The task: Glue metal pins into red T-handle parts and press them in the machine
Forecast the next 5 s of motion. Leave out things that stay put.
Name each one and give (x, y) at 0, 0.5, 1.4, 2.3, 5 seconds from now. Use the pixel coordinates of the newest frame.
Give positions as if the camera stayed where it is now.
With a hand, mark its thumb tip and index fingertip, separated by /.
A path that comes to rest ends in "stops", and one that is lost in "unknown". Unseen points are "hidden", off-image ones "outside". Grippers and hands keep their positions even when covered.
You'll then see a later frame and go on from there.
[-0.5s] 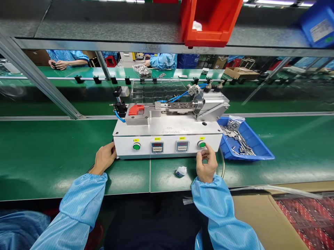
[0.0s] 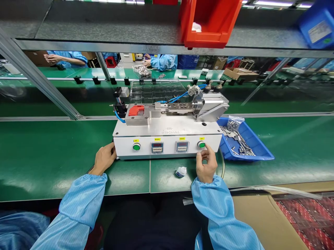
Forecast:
red T-handle part: (136, 110) (136, 110) (136, 110) (136, 110) (118, 158)
left hand: (115, 149)/(114, 153) (115, 149)/(114, 153) (115, 150)/(114, 153) (115, 149)/(115, 153) (133, 155)/(131, 155)

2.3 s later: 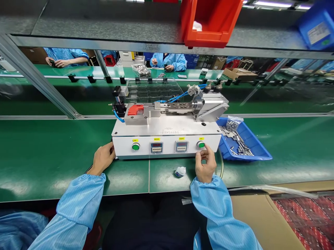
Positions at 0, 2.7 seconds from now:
red T-handle part: (135, 110) (117, 158)
left hand: (113, 149)/(113, 153) (132, 155)/(130, 155)

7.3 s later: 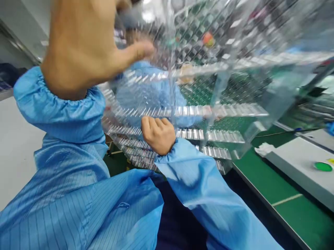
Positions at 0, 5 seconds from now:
left hand: (149, 36)/(134, 23) (282, 218)/(270, 214)

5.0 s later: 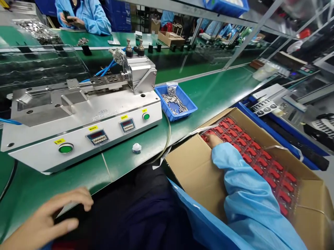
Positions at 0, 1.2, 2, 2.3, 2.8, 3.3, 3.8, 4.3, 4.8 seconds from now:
small white glue bottle: (137, 149) (137, 149) (137, 149) (132, 144) (133, 141) stops
red T-handle part: (206, 138) (115, 169) (109, 167) (107, 164) (105, 166) stops
left hand: (79, 204)/(85, 198) (116, 175)/(113, 162) (108, 166)/(107, 163) (107, 164)/(108, 156) (104, 163)/(108, 157) stops
right hand: (199, 136)/(201, 137) (115, 171)/(113, 159) (133, 148)/(136, 138) (126, 148)/(126, 144) (126, 137)/(130, 138) (126, 140)/(131, 140) stops

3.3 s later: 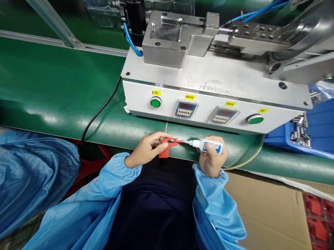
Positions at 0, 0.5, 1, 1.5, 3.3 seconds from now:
right hand: (206, 140)/(205, 141) (205, 140)/(204, 140) (204, 141)/(204, 141) (205, 141)/(205, 141) (324, 135)/(312, 136)

